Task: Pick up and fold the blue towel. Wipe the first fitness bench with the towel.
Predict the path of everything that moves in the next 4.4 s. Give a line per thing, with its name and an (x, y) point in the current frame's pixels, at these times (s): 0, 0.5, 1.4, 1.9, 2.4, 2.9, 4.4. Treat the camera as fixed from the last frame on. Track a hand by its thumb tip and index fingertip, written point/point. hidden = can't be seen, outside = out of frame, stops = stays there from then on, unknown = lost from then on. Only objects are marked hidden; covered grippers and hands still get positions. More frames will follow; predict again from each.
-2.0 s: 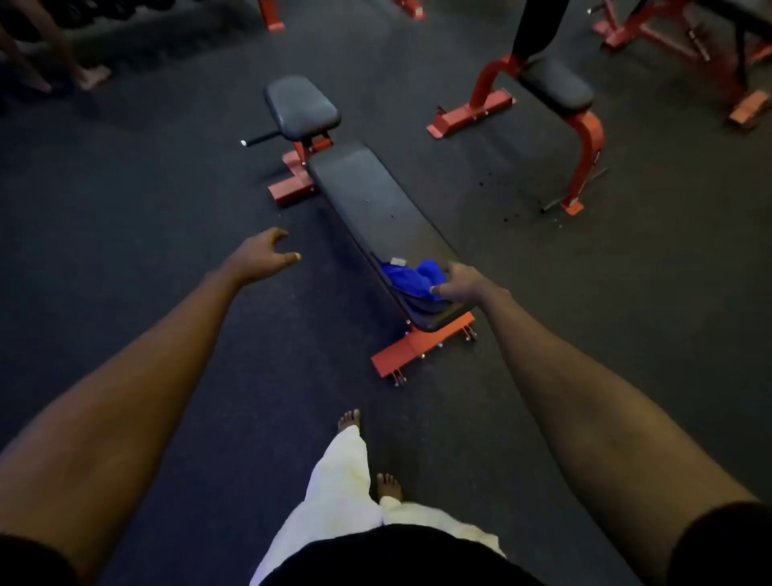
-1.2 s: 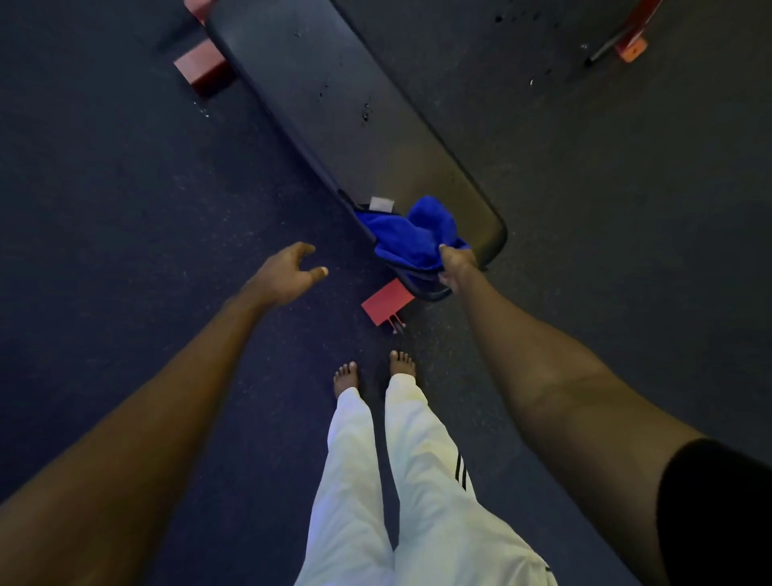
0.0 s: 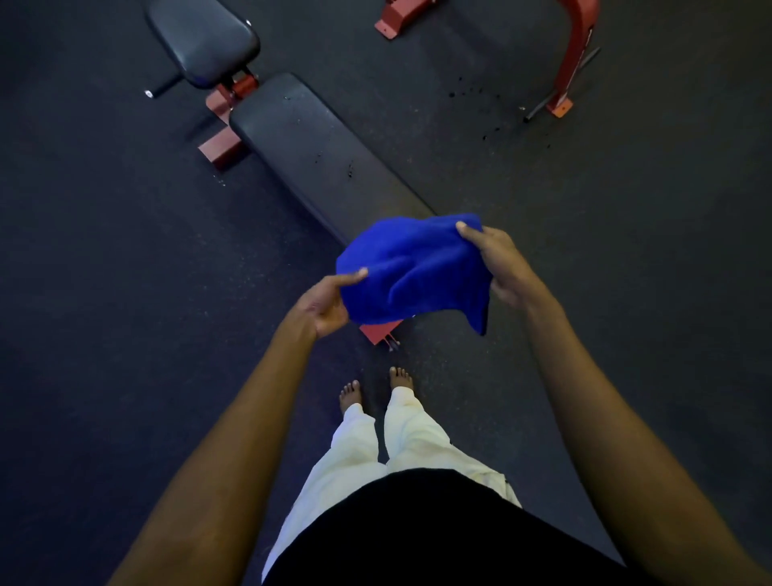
blue towel: (416, 268) (389, 282) (373, 287) (378, 258) (356, 295) (450, 251) (445, 249)
left hand: (369, 277)/(377, 272) (318, 318)/(324, 277) (357, 292)/(357, 262) (356, 310)/(355, 297) (340, 291)/(338, 274) (373, 249)/(364, 249) (401, 192)/(409, 180)
right hand: (458, 227)/(445, 234) (456, 277)/(458, 245) (406, 269)/(403, 221) (398, 233)/(403, 213) (352, 340)/(372, 269) (443, 272)/(462, 242) (435, 242)/(454, 248)

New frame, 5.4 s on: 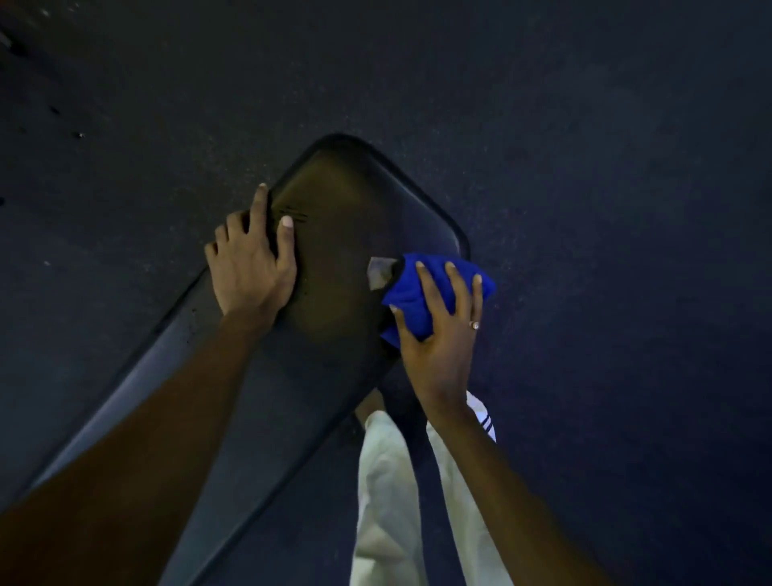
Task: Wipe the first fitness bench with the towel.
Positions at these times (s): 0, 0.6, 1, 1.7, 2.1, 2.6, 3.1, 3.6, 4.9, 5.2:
blue towel: (432, 294) (397, 306) (444, 275) (425, 223) (334, 184) (296, 170) (259, 226) (388, 243) (391, 298) (365, 335)
left hand: (285, 221)/(258, 191) (279, 220)/(246, 199) (264, 273)/(226, 235) (261, 280)/(228, 235) (230, 294)/(204, 266) (208, 322)/(187, 293) (206, 321)/(185, 292) (205, 321)/(183, 291) (204, 334)/(178, 290) (160, 369)/(142, 328)
right hand: (394, 307)/(420, 267) (407, 334)/(426, 322) (427, 276)/(460, 246) (400, 231)/(417, 187) (304, 201)/(312, 158) (254, 197)/(277, 162) (223, 259)/(241, 210) (355, 256)/(388, 216) (372, 303)/(417, 287) (334, 349)/(361, 305)

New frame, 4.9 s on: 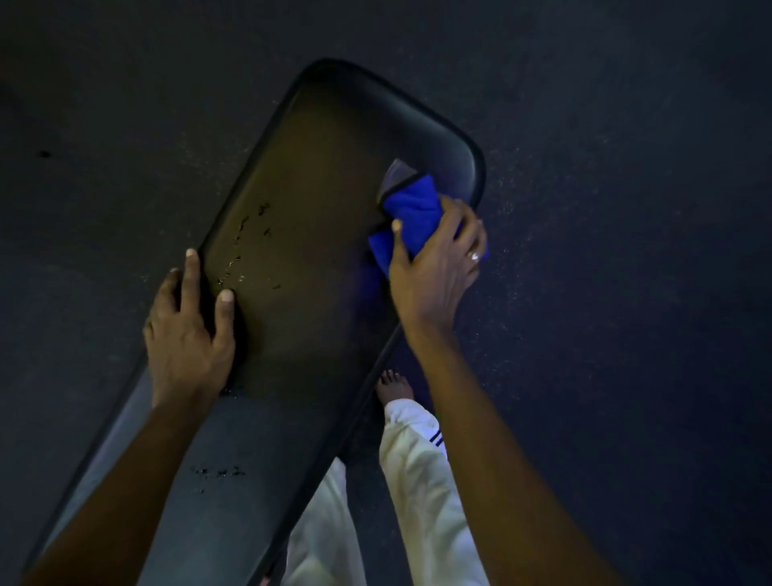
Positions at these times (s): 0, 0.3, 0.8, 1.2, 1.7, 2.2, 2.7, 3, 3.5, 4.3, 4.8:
blue towel: (414, 220) (395, 264) (271, 199) (250, 184) (246, 247) (312, 318) (349, 387) (381, 326) (386, 306) (367, 282) (307, 256)
left hand: (227, 291)/(190, 253) (188, 339)/(160, 304) (204, 354)/(165, 319) (205, 355)/(167, 318) (206, 355)/(168, 317) (203, 352)/(161, 317) (201, 350)/(155, 317) (198, 351)/(155, 317) (199, 352)/(154, 319) (199, 352)/(156, 318) (166, 395)/(134, 358)
right hand: (395, 228)/(438, 202) (365, 286)/(384, 233) (233, 220)/(251, 169) (212, 210)/(223, 169) (215, 265)/(232, 217) (285, 341)/(294, 284) (330, 397)/(360, 355) (367, 329)/(413, 305) (336, 314)/(387, 269) (293, 306)/(329, 254) (260, 253)/(334, 215)

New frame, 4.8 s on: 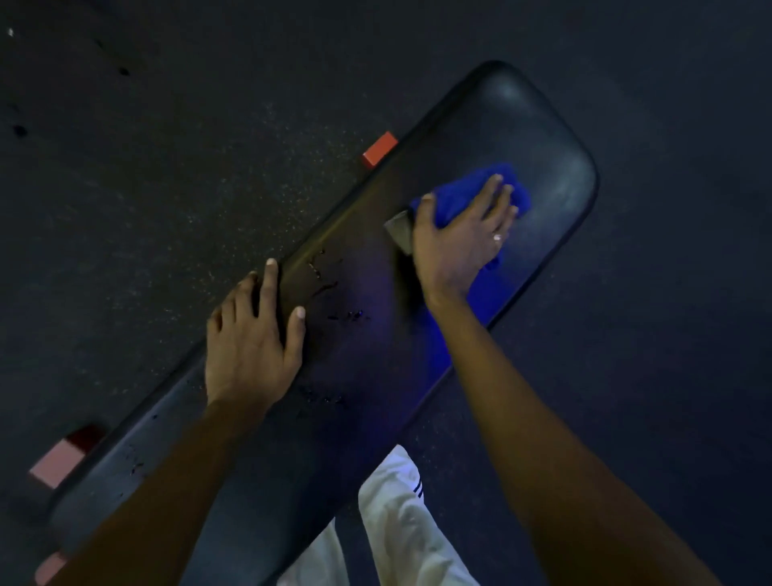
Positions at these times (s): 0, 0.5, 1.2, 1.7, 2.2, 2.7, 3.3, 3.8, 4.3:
blue towel: (464, 211) (343, 231) (351, 213) (406, 267) (451, 307) (484, 322) (471, 355) (461, 377) (377, 402)
left hand: (295, 309)/(265, 268) (296, 308)/(255, 269) (252, 356)/(219, 312) (252, 355)/(220, 314) (253, 354)/(217, 309) (248, 358)/(217, 316) (248, 358)/(217, 318) (257, 357)/(218, 317) (196, 428)/(151, 382)
right hand: (430, 197)/(498, 183) (311, 253)/(317, 200) (334, 216)/(340, 177) (397, 280)/(418, 227) (423, 319)/(460, 272) (465, 325)/(501, 291) (466, 352)/(505, 336) (450, 379)/(489, 352) (347, 424)/(354, 375)

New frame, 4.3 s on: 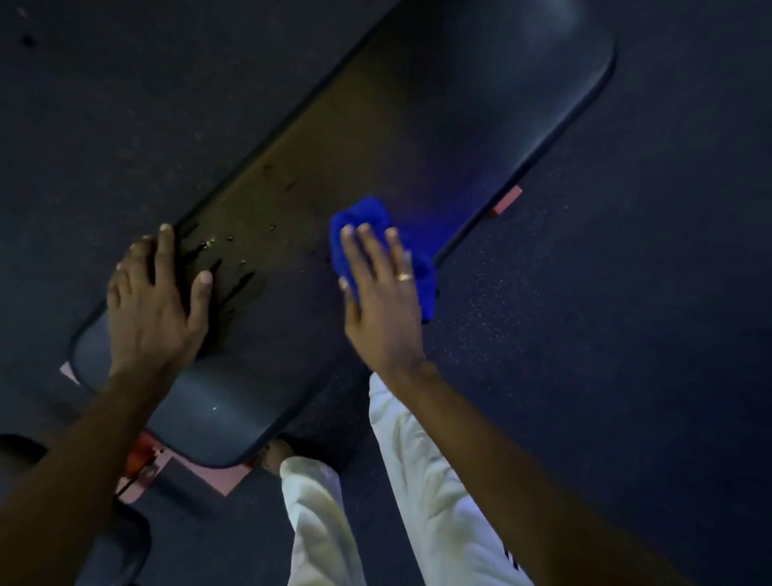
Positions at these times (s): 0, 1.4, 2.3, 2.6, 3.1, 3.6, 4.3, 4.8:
blue towel: (376, 257) (222, 225) (187, 254) (183, 255) (109, 332) (157, 433) (207, 341) (165, 407)
left hand: (202, 269)/(160, 227) (118, 327)/(90, 307) (113, 351)/(70, 321) (83, 378)/(66, 350) (13, 470)/outside outside outside outside
right hand: (347, 279)/(354, 228) (190, 247)/(177, 197) (136, 258)/(148, 221) (129, 252)/(149, 217) (54, 341)/(61, 300) (166, 460)/(121, 441) (165, 332)/(187, 289) (144, 425)/(129, 380)

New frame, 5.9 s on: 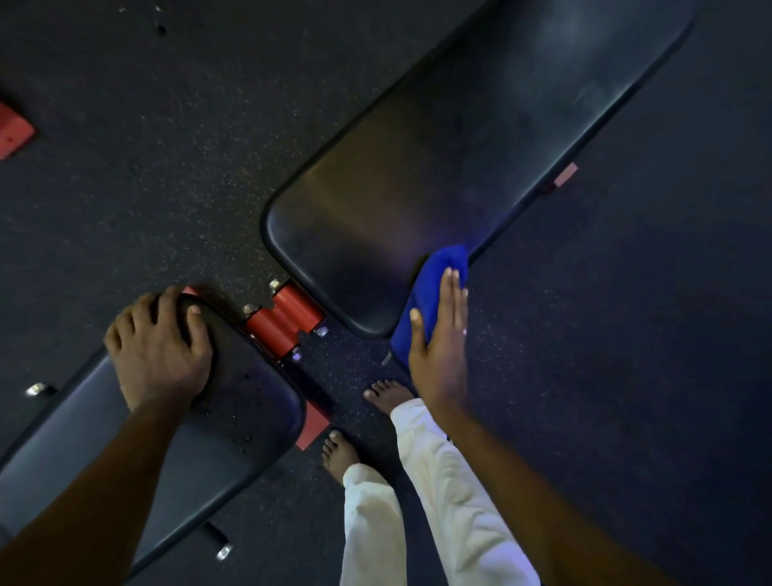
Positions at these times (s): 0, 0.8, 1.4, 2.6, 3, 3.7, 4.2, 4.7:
blue towel: (431, 302) (368, 268) (186, 324) (124, 349) (73, 411) (0, 500) (135, 546) (161, 496)
left hand: (190, 310)/(167, 294) (183, 326)/(135, 303) (69, 433)/(20, 418) (58, 514)/outside (63, 538)/(1, 549) outside/(89, 560) outside/(60, 583) (40, 567)/(21, 541)
right hand: (417, 307)/(446, 272) (342, 271)/(337, 237) (156, 332)/(142, 296) (80, 359)/(98, 320) (38, 428)/(33, 385) outside (174, 564)/(130, 585) (160, 518)/(128, 492)

